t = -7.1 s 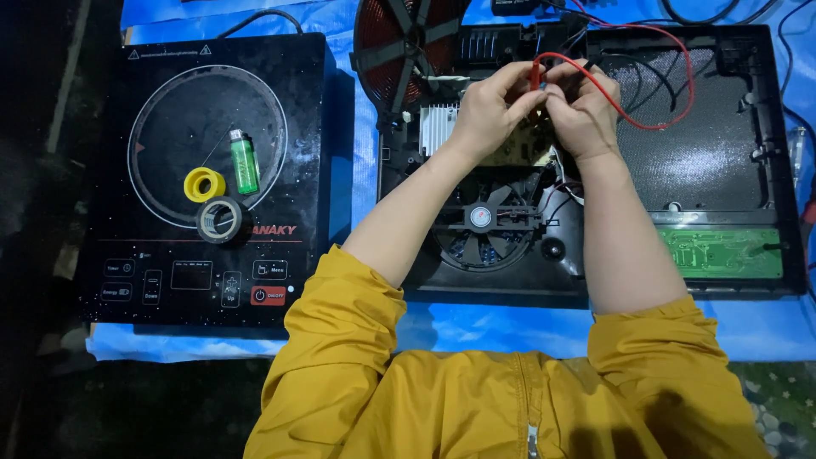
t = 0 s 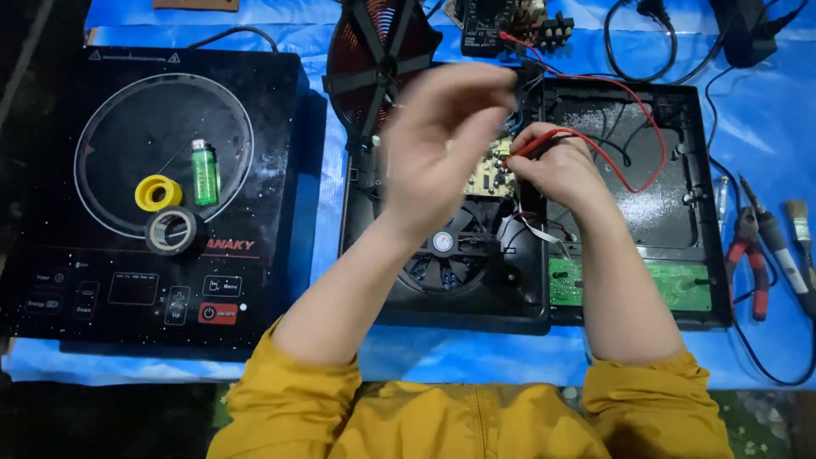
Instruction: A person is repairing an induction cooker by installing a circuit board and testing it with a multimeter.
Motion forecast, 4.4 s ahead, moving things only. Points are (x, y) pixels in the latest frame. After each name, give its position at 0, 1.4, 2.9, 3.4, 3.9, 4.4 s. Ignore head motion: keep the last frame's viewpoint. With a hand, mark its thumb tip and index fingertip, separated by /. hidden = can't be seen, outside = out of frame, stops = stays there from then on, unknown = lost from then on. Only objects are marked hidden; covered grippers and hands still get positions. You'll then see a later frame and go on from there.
red multimeter probe: (532, 145) (485, 142) (489, 144) stops
black multimeter probe: (543, 148) (537, 156) stops
left hand: (487, 125)/(503, 92) (486, 156)/(487, 141) (490, 161)/(488, 148) (491, 162)/(489, 149) (491, 160)/(491, 147) (492, 160)/(495, 140)

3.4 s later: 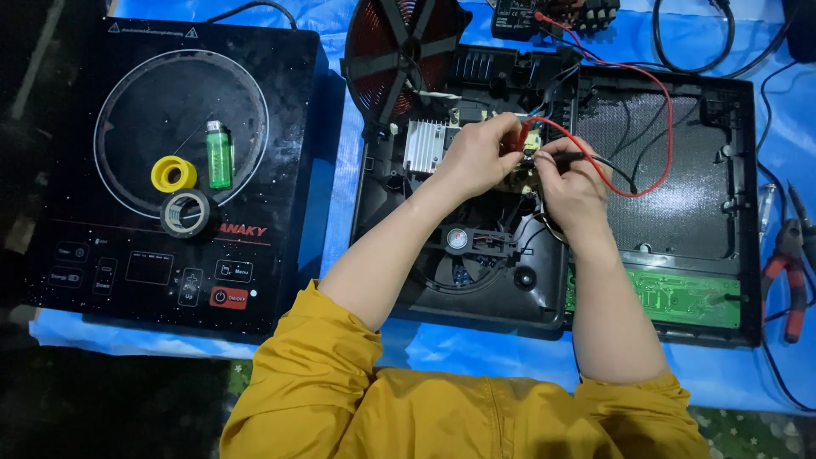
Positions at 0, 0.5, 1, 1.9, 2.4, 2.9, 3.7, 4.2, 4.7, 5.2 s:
red multimeter probe: (522, 135) (517, 137) (523, 134) (526, 139) (528, 145) (530, 142) (534, 142) (532, 144) stops
black multimeter probe: (564, 157) (562, 158) (568, 159) (592, 157) (583, 155) (589, 155) (583, 158) (577, 161) stops
left hand: (518, 156)/(518, 142) (519, 153)/(520, 140) (519, 153)/(525, 133) (529, 151)/(530, 138) (536, 154)/(535, 147) (535, 155)/(533, 146) (537, 159)/(534, 146) (533, 162)/(532, 151) (533, 161)/(530, 153) (532, 169)/(529, 157)
right hand: (539, 154)/(541, 154) (541, 151)/(541, 148) (545, 148)/(545, 151) (576, 142)/(570, 140) (566, 146)/(562, 141) (568, 145)/(563, 143) (568, 148)/(562, 144) (555, 155)/(552, 151) stops

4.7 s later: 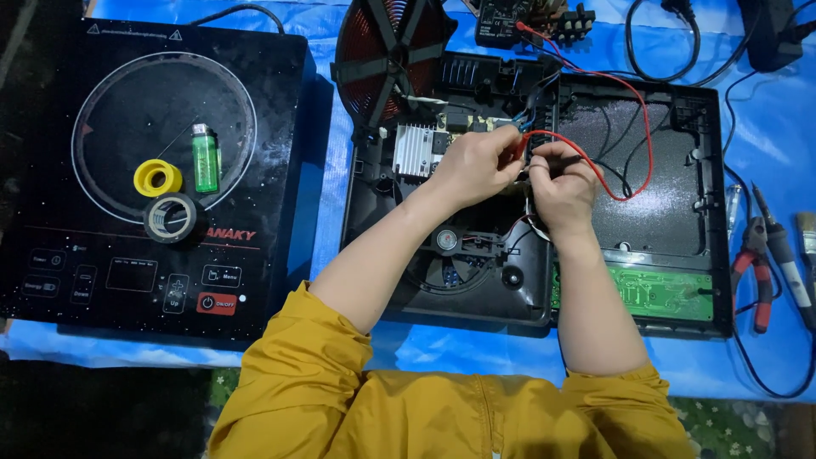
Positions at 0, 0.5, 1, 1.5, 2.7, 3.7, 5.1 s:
red multimeter probe: (519, 148) (520, 153) (519, 151) (517, 141) (505, 145) (495, 140) (509, 135)
black multimeter probe: (560, 163) (556, 163) (559, 162) (557, 165) (542, 165) stops
left hand: (519, 163)/(517, 156) (519, 171)/(515, 160) (519, 172)/(515, 160) (510, 161)/(510, 151) (502, 165)/(503, 148) (497, 161)/(492, 146) (506, 156)/(505, 144)
right hand: (540, 159)/(536, 154) (536, 163)/(531, 156) (537, 162)/(530, 155) (530, 162)/(526, 154) (508, 165)/(510, 157) stops

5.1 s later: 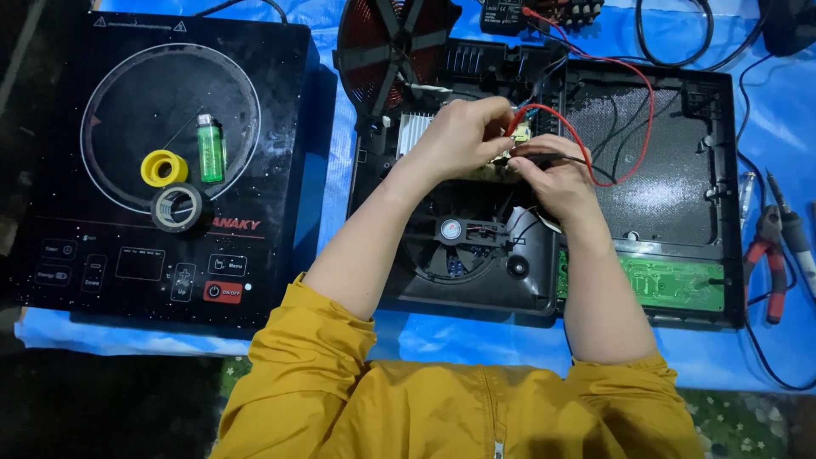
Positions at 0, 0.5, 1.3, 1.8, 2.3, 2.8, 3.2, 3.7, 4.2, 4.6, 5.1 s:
black multimeter probe: (541, 158) (544, 159) (543, 158) (545, 157) (544, 157) (544, 157) (544, 157) (557, 155) stops
right hand: (509, 158)/(514, 152) (513, 153)/(515, 148) (517, 153)/(516, 147) (516, 154)/(513, 148) (515, 156)/(512, 149) (517, 153)/(514, 148) (517, 155)/(516, 150) (534, 146)/(531, 148) stops

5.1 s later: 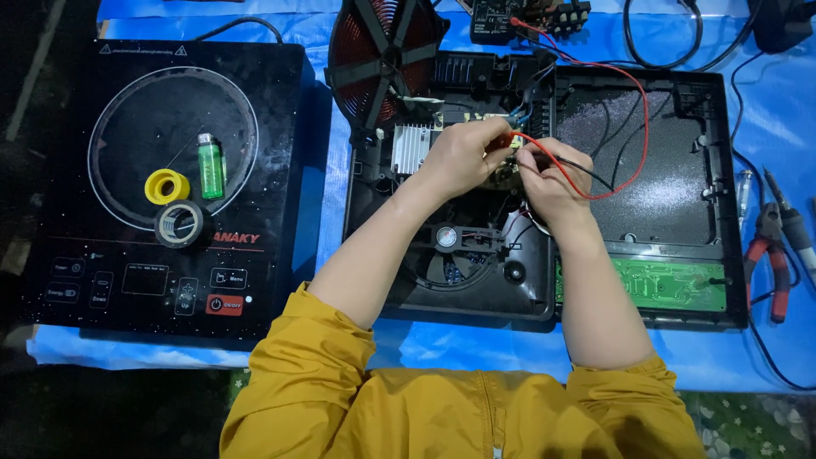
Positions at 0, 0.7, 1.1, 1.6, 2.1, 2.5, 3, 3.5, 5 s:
red multimeter probe: (507, 138) (501, 137) (502, 137) (493, 115) (483, 105) (472, 102) (467, 124) (474, 126) (464, 124)
black multimeter probe: (548, 158) (546, 159) (544, 158) (544, 153) (544, 155) (536, 137) (536, 133) (540, 134) (521, 140)
left hand: (511, 151)/(509, 141) (508, 144)/(505, 138) (506, 148)/(506, 138) (496, 127)/(497, 111) (489, 115)/(482, 114) (477, 116)/(472, 108) (472, 130)/(469, 118) (477, 135)/(477, 121) (471, 135)/(468, 124)
right hand: (522, 148)/(521, 151) (520, 152)/(516, 153) (517, 153)/(514, 153) (516, 155)/(521, 150) (516, 157)/(526, 153) (509, 139)/(515, 139) (515, 124)/(515, 132) (517, 124)/(516, 134) (496, 134)/(496, 141)

